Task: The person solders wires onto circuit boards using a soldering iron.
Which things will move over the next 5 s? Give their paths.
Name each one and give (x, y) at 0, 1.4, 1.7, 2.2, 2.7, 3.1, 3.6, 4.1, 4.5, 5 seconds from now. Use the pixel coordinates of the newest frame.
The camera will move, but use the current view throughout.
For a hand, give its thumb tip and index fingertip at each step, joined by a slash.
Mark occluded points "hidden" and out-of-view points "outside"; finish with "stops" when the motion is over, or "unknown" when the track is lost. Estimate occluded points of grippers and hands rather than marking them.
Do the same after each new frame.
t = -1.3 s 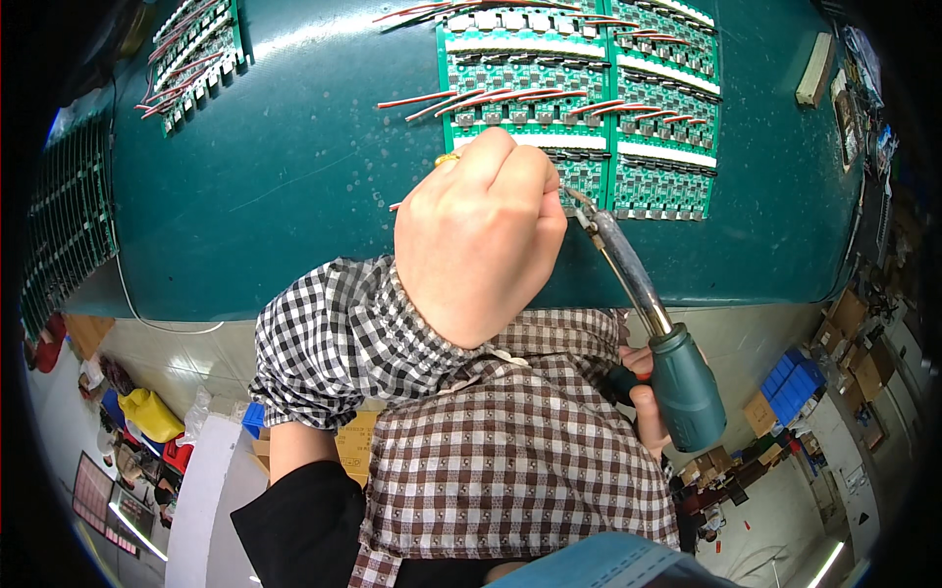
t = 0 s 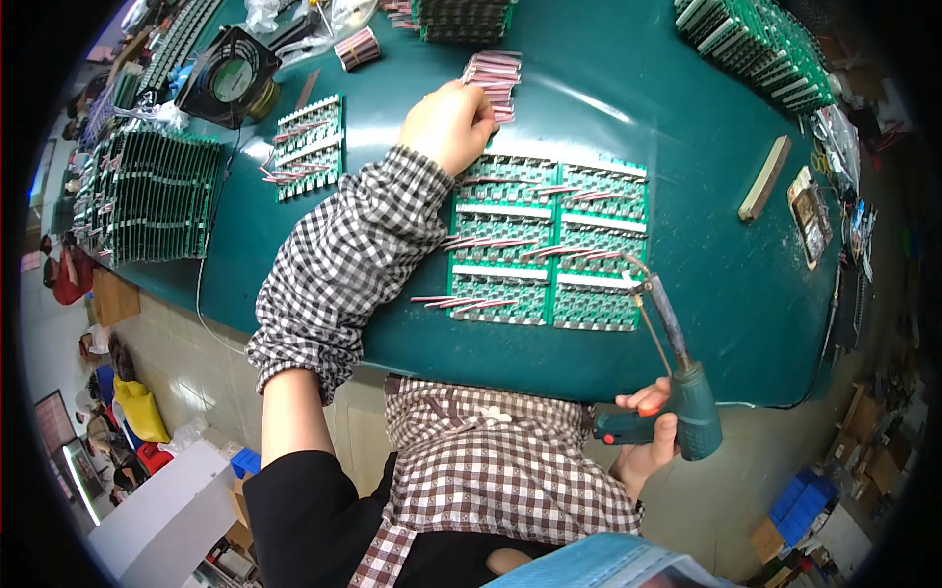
green soldering gun: (687, 382) (697, 385) (684, 402) (653, 427) (639, 435) (638, 437) (634, 436) (629, 435) stops
short red and white wire: hidden (535, 270) hidden hidden hidden hidden (546, 310) stops
left hand: (485, 126)/(478, 119) (500, 274)/(519, 262) (496, 327)/(526, 302) (507, 328)/(537, 300) (504, 326)/(532, 304) (507, 331)/(532, 309) (501, 331)/(531, 307) stops
right hand: (667, 421)/(651, 393) (681, 417)/(665, 377) (661, 440)/(654, 395) (622, 460)/(624, 424) (590, 473)/(617, 436) (586, 472)/(612, 440) (582, 471)/(609, 442) (574, 469)/(599, 442) stops

